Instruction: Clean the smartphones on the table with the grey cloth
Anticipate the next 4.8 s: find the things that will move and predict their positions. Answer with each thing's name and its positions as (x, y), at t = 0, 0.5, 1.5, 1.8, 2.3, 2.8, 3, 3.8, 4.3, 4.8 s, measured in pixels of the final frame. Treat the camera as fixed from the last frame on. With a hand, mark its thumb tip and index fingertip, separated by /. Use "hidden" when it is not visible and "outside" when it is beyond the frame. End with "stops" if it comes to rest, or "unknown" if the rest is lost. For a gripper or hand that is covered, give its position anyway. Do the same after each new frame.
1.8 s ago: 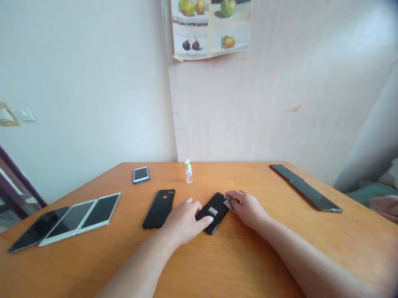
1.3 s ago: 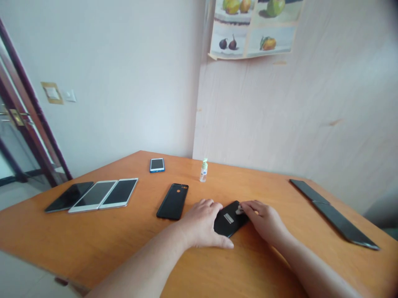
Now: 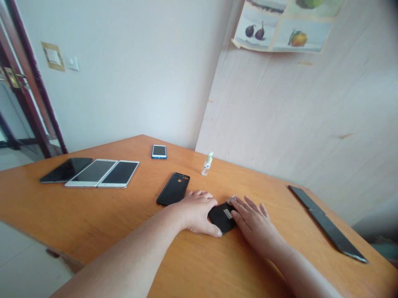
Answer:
small grey cloth: (232, 201) (241, 206) (248, 212) (222, 235) (223, 220) (218, 218) (233, 205) (215, 208) (221, 207) (219, 210)
left hand: (224, 239)/(220, 210) (224, 242)/(219, 211) (220, 242)/(220, 210) (217, 234)/(220, 209) (216, 231)/(220, 209) (213, 225)/(220, 208) (212, 224)/(220, 210) (218, 225)/(217, 208) stops
right hand: (234, 214)/(229, 202) (240, 221)/(236, 208) (249, 230)/(241, 214) (240, 267)/(220, 240) (233, 249)/(218, 224) (229, 239)/(216, 220) (237, 223)/(230, 210) (225, 227)/(215, 210) (227, 229)/(218, 210) (229, 233)/(217, 214)

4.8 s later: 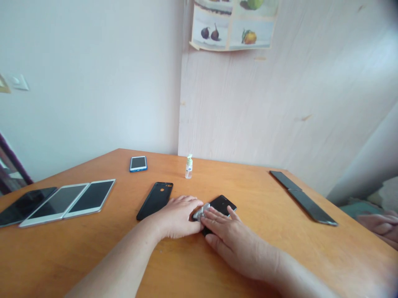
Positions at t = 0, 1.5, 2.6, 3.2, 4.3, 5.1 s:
black smartphone: (213, 213) (215, 211) (212, 215) (210, 216) stops
small grey cloth: (202, 213) (210, 220) (219, 208) (213, 210) (209, 209) (219, 206)
left hand: (202, 227)/(206, 210) (201, 225)/(207, 207) (203, 227)/(208, 208) (205, 232)/(208, 210) (205, 242)/(207, 210) (205, 242)/(207, 209)
right hand: (213, 234)/(201, 217) (223, 240)/(210, 233) (226, 210)/(219, 210) (218, 223)/(211, 211) (210, 226)/(205, 209) (223, 223)/(217, 209)

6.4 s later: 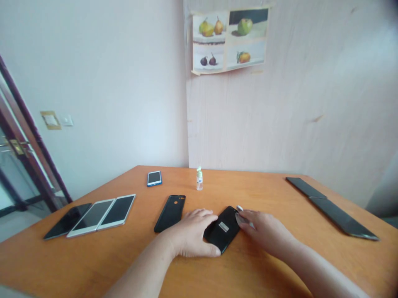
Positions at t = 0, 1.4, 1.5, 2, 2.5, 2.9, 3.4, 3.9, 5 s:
black smartphone: (223, 229) (224, 215) (224, 215) (225, 215) (222, 218) (220, 217) (219, 219) (231, 218) (228, 214)
small grey cloth: (241, 217) (240, 203) (240, 203) (243, 206) (236, 216) (237, 214) (237, 214) (246, 207) (235, 205)
left hand: (216, 255)/(219, 218) (220, 217)/(225, 218) (220, 215)/(224, 218) (225, 232)/(223, 220) (230, 251)/(221, 211) (221, 237)/(221, 213) (213, 232)/(219, 208) (226, 229)/(224, 218) (221, 220)/(217, 228)
right hand: (241, 222)/(236, 216) (241, 200)/(238, 207) (240, 201)/(239, 209) (240, 203)/(239, 208) (234, 210)/(235, 212) (235, 209)/(235, 212) (236, 207)/(236, 212) (244, 201)/(245, 209) (238, 204)/(237, 213)

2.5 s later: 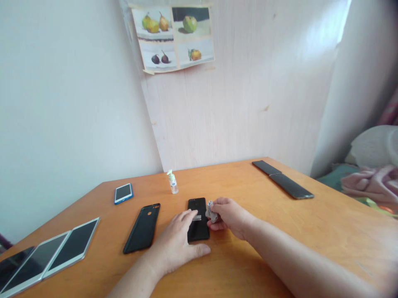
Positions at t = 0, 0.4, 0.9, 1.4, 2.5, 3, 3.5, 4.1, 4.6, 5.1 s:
black smartphone: (198, 219) (196, 219) (195, 221) (205, 217) (202, 214) (206, 210) (206, 208) (206, 207) (203, 210) (199, 204)
small grey cloth: (211, 213) (212, 211) (211, 211) (219, 202) (208, 203) (190, 216) (191, 213) (193, 215) (223, 200) (222, 203)
left hand: (208, 250)/(198, 212) (199, 239)/(197, 214) (190, 237)/(193, 211) (200, 230)/(199, 219) (196, 222)/(194, 231) (196, 222)/(199, 228) (196, 222)/(197, 230) (197, 221)/(197, 229) (197, 222)/(193, 230) (191, 212)/(192, 219)
right hand: (209, 207)/(209, 210) (210, 206)/(210, 209) (209, 205)/(210, 209) (216, 197)/(218, 203) (209, 201)/(211, 210) (200, 216)/(190, 213) (200, 216)/(191, 211) (199, 215)/(190, 208) (222, 194)/(219, 200) (219, 200)/(218, 204)

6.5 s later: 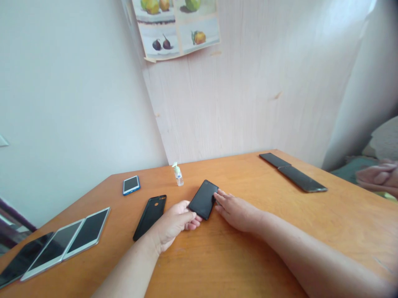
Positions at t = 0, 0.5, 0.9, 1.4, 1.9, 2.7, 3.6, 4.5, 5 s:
black smartphone: (203, 199) (206, 205) (208, 207) (211, 207) (210, 206) (207, 205) (207, 203) (204, 204) (206, 207)
small grey cloth: (220, 194) (218, 194) (203, 206) (196, 208) (199, 202) (218, 192) (195, 221) (218, 194) (218, 197)
left hand: (199, 215)/(201, 212) (197, 213)/(199, 216) (198, 215)/(200, 218) (197, 217)/(201, 218) (197, 217)/(201, 218) (197, 215)/(199, 216) (197, 211)/(196, 216) (194, 209)/(198, 209) (194, 211)/(198, 205)
right hand: (216, 209)/(211, 197) (222, 196)/(218, 194) (210, 208)/(203, 210) (213, 216)/(196, 211) (215, 220)/(195, 210) (225, 208)/(212, 197) (212, 237)/(194, 233) (219, 207)/(214, 203) (220, 206)/(216, 207)

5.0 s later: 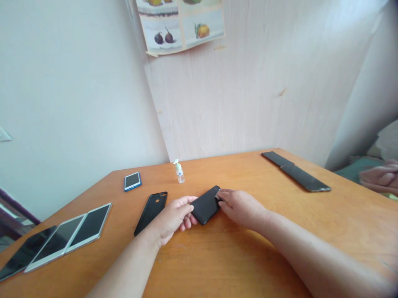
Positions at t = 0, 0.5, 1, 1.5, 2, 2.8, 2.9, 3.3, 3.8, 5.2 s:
black smartphone: (206, 204) (205, 211) (205, 214) (205, 216) (208, 215) (207, 216) (211, 211) (233, 196) (232, 197) (208, 214)
small grey cloth: (220, 195) (215, 200) (214, 201) (218, 202) (204, 209) (211, 197) (194, 214) (215, 199) (227, 191) (202, 208)
left hand: (194, 208)/(199, 202) (191, 216)/(200, 212) (191, 219)/(200, 218) (203, 230)/(195, 207) (204, 239)/(199, 207) (207, 238)/(192, 188) (207, 236)/(192, 188) (207, 234)/(196, 192) (206, 228)/(199, 195) (206, 231)/(199, 210)
right hand: (221, 204)/(217, 204) (220, 208)/(214, 206) (221, 210)/(212, 205) (223, 209)/(216, 202) (213, 222)/(203, 211) (212, 210)/(207, 201) (201, 227)/(193, 216) (217, 204)/(215, 200) (232, 189)/(232, 190) (209, 214)/(204, 209)

